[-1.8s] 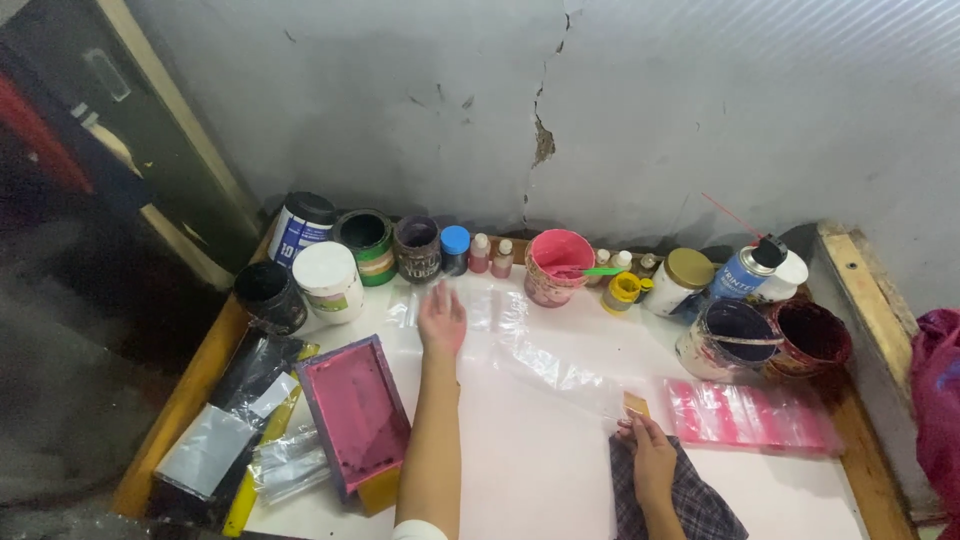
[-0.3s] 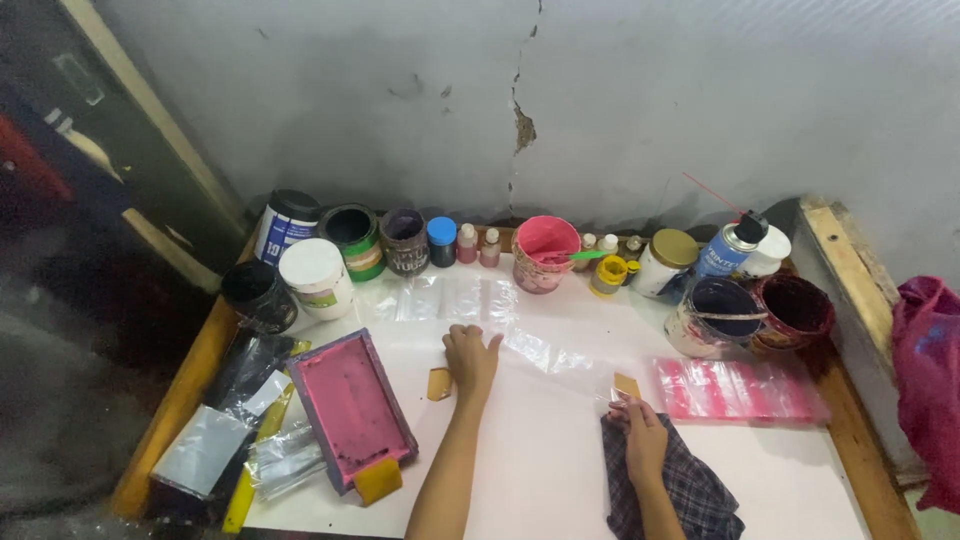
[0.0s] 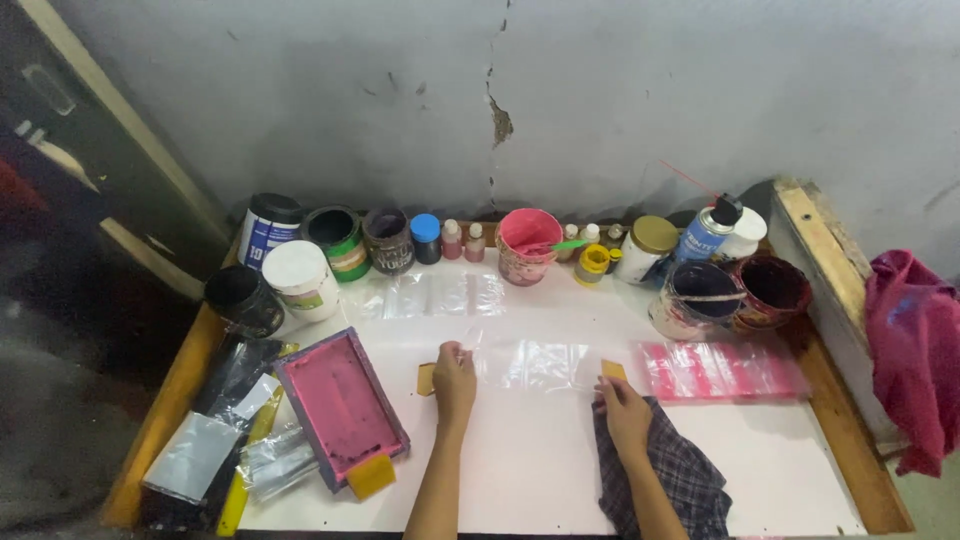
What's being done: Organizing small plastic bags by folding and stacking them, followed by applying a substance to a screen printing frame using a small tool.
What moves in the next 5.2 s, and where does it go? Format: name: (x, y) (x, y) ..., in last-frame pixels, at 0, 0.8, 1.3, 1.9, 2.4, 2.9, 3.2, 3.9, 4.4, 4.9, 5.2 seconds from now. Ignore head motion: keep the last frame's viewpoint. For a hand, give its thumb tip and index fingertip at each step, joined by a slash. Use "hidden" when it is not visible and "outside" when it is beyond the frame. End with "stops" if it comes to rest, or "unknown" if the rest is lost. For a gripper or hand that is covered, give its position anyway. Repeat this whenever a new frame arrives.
strip of clear plastic bags: (537, 364) (535, 367) (532, 364) (531, 363) (531, 362) (531, 360) (532, 361) (532, 360) (531, 360) (531, 362) (510, 363)
left hand: (467, 352)/(460, 351) (470, 357)/(455, 342) (477, 367)/(464, 351) (458, 374)/(457, 356) (461, 370)/(454, 354) (465, 369)/(455, 350) (465, 370)/(453, 350) (464, 368)/(453, 348) (459, 370)/(451, 348) (483, 381)/(483, 360) (417, 430)/(407, 408)
right hand: (605, 381)/(599, 380) (598, 376)/(607, 364) (590, 381)/(591, 364) (592, 382)/(594, 364) (592, 382)/(593, 363) (595, 381)/(595, 359) (594, 380)/(594, 361) (597, 380)/(597, 359) (598, 380)/(597, 359) (596, 382)/(597, 360) (538, 385)/(544, 362)

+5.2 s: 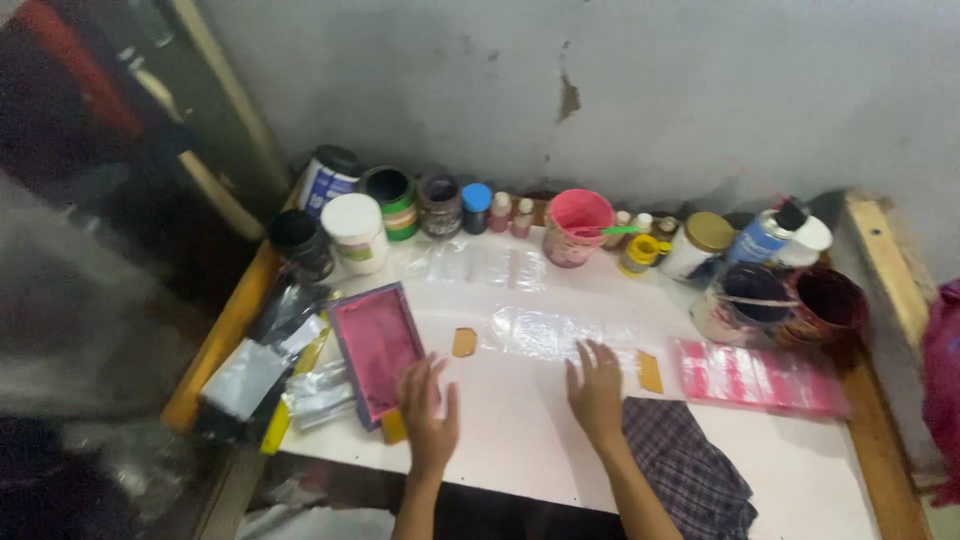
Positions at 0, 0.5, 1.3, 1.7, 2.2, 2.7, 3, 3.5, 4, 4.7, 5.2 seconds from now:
pink screen printing frame: (381, 351) (382, 352) (386, 351) (383, 353) (391, 347) (567, 337) (615, 336) (615, 341) stops
small yellow squeegee: (393, 428) (393, 428) (403, 418) (617, 389) stops
left hand: (452, 384)/(445, 362) (362, 414)/(340, 393) (367, 410)/(355, 393) (368, 411)/(354, 392) (373, 406)/(357, 386) (536, 375)/(529, 352) (577, 366)/(578, 346) (579, 370)/(579, 349) (586, 369)/(582, 348) (579, 366)/(577, 348) (591, 373)/(589, 346)
right hand: (569, 364)/(578, 342) (435, 398)/(440, 366) (408, 438)/(405, 423) (433, 385)/(428, 368) (445, 383)/(436, 363) (607, 385)/(606, 369) (652, 380)/(641, 374) (651, 383)/(650, 370) (659, 386)/(661, 376) (650, 350)/(659, 343) (616, 213)/(614, 217)

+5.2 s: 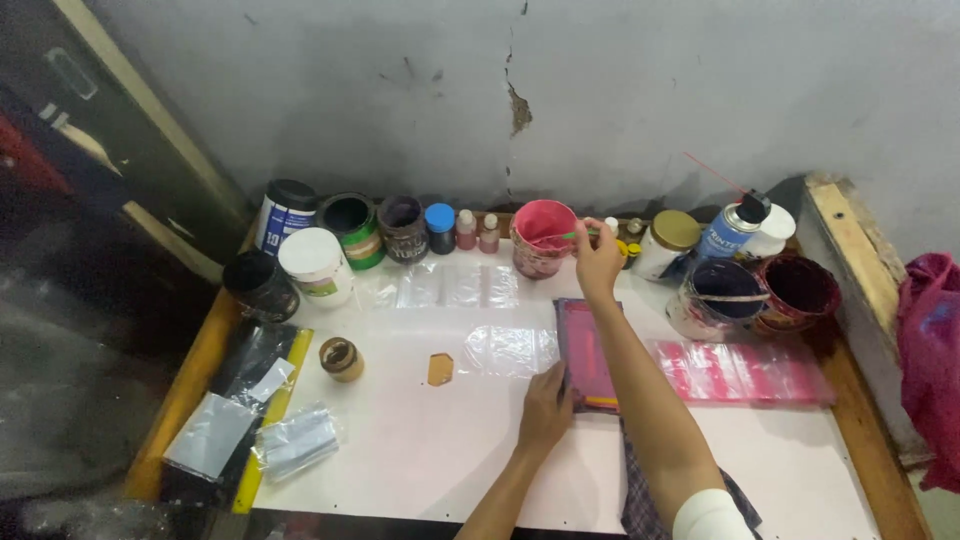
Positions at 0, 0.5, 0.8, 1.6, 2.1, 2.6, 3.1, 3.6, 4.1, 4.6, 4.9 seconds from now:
green-handled spatula: (569, 235) (576, 236) (596, 250) (629, 383) (606, 404) (613, 386) (601, 402) (647, 381) (637, 390) (632, 391) (629, 400)
right hand: (580, 222)/(579, 225) (602, 232)/(592, 231) (637, 266)/(625, 256) (645, 416)/(644, 401) (611, 447)/(608, 429) (630, 426)/(619, 408) (605, 438)/(603, 426) (704, 398)/(681, 393) (694, 424)/(666, 406) (640, 416)/(649, 408) (639, 418)/(644, 418)

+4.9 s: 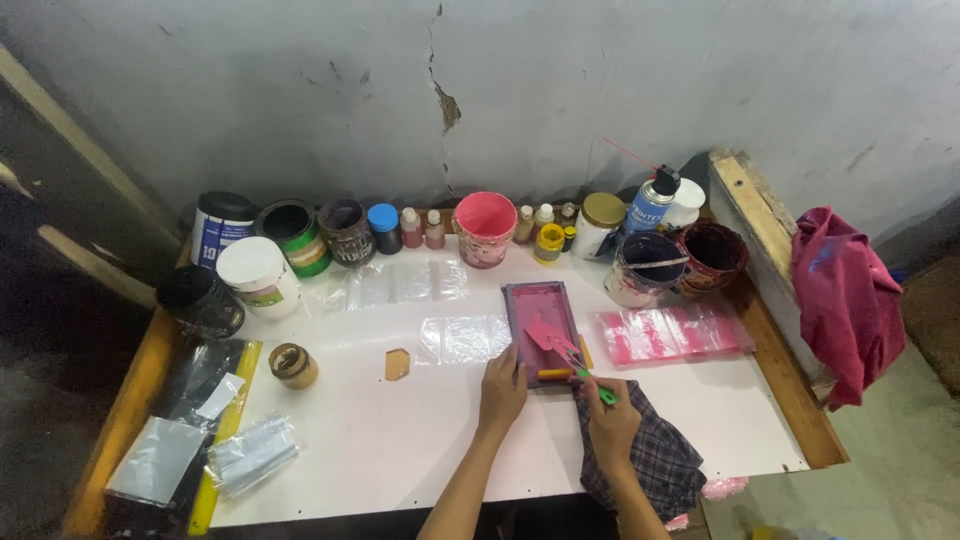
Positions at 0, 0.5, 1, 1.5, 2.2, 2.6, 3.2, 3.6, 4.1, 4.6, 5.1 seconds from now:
small yellow squeegee: (555, 374) (555, 374) (555, 374) (555, 374) (555, 374) (555, 374) (549, 371) (552, 361) (539, 313) (543, 341) (548, 335)
green-handled spatula: (579, 369) (583, 371) (588, 359) (589, 317) (506, 232) stops
left hand: (521, 366)/(516, 341) (522, 365)/(516, 342) (523, 366)/(518, 343) (522, 364)/(515, 342) (513, 361)/(511, 340) (564, 391)/(524, 332) stops
right hand: (588, 383)/(594, 382) (600, 383)/(603, 395) (609, 365)/(619, 376) (611, 315)/(611, 333) (495, 234)/(518, 217) (544, 354)/(540, 339) (554, 375)/(548, 371) (559, 363)/(549, 359) (547, 317)/(539, 316) (558, 355)/(546, 348) (551, 344)/(556, 347)

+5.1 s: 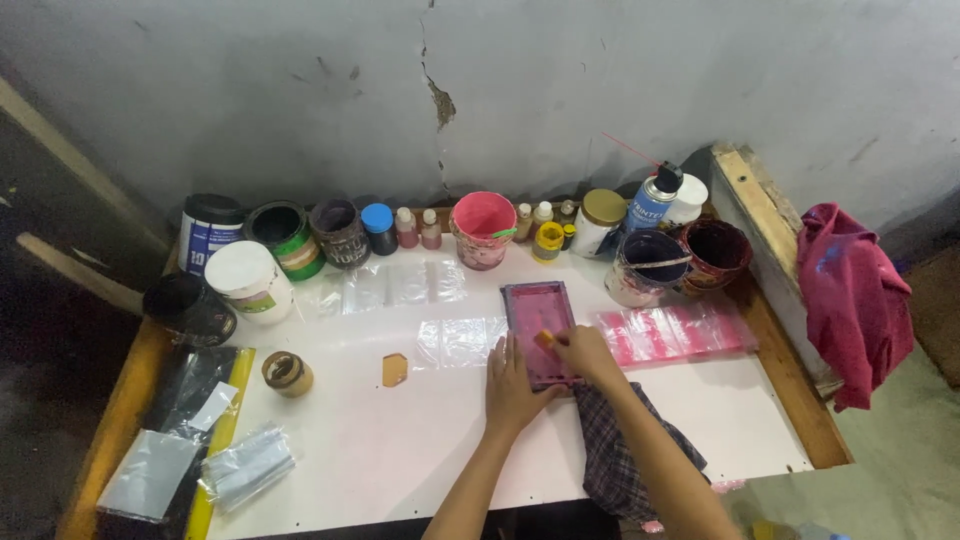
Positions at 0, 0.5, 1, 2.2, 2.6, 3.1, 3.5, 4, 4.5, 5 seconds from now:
small yellow squeegee: (546, 339) (535, 342) (537, 335) (532, 310) (537, 334) (541, 350) (535, 301) (540, 334) (539, 309) (549, 347)
right hand: (549, 347)/(554, 349) (527, 348)/(542, 357) (537, 344)/(544, 345) (546, 312)/(537, 315) (550, 336)/(537, 334) (558, 362)/(546, 356) (538, 303)/(535, 300) (549, 342)/(544, 336) (539, 312)/(541, 315) (562, 354)/(550, 348)

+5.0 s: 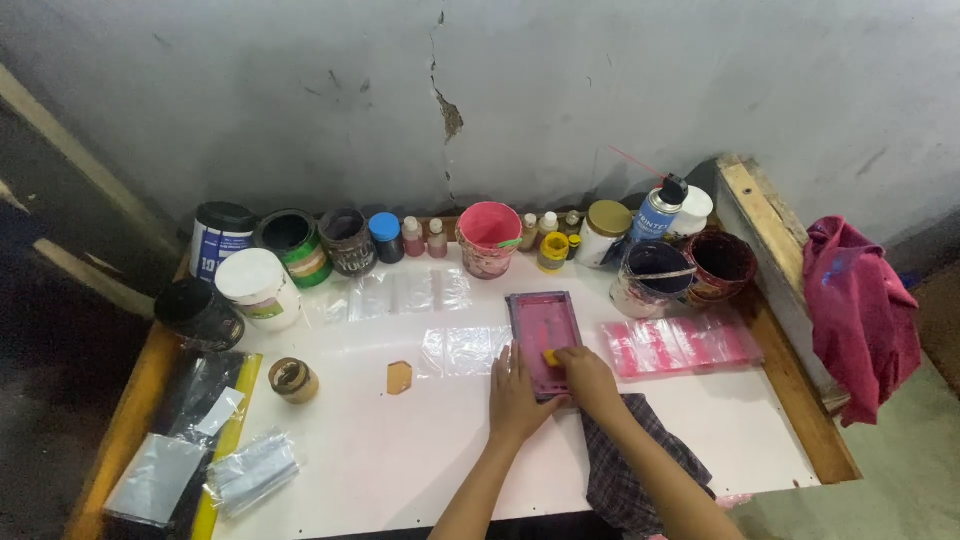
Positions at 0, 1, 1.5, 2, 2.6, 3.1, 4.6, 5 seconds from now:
small yellow squeegee: (552, 357) (551, 329) (547, 323) (546, 317) (536, 317) (543, 364) (547, 318) (540, 331)
left hand: (572, 403)/(521, 349) (574, 404)/(523, 349) (573, 402)/(524, 347) (573, 402)/(523, 347) (574, 400)/(519, 344) (567, 399)/(524, 346) (526, 340)/(517, 317) (525, 338)/(516, 316)
right hand: (566, 365)/(554, 358) (545, 329)/(556, 340) (540, 326)/(554, 335) (544, 316)/(555, 324) (543, 320)/(540, 325) (558, 376)/(553, 378) (552, 322)/(543, 322) (553, 336)/(536, 330)

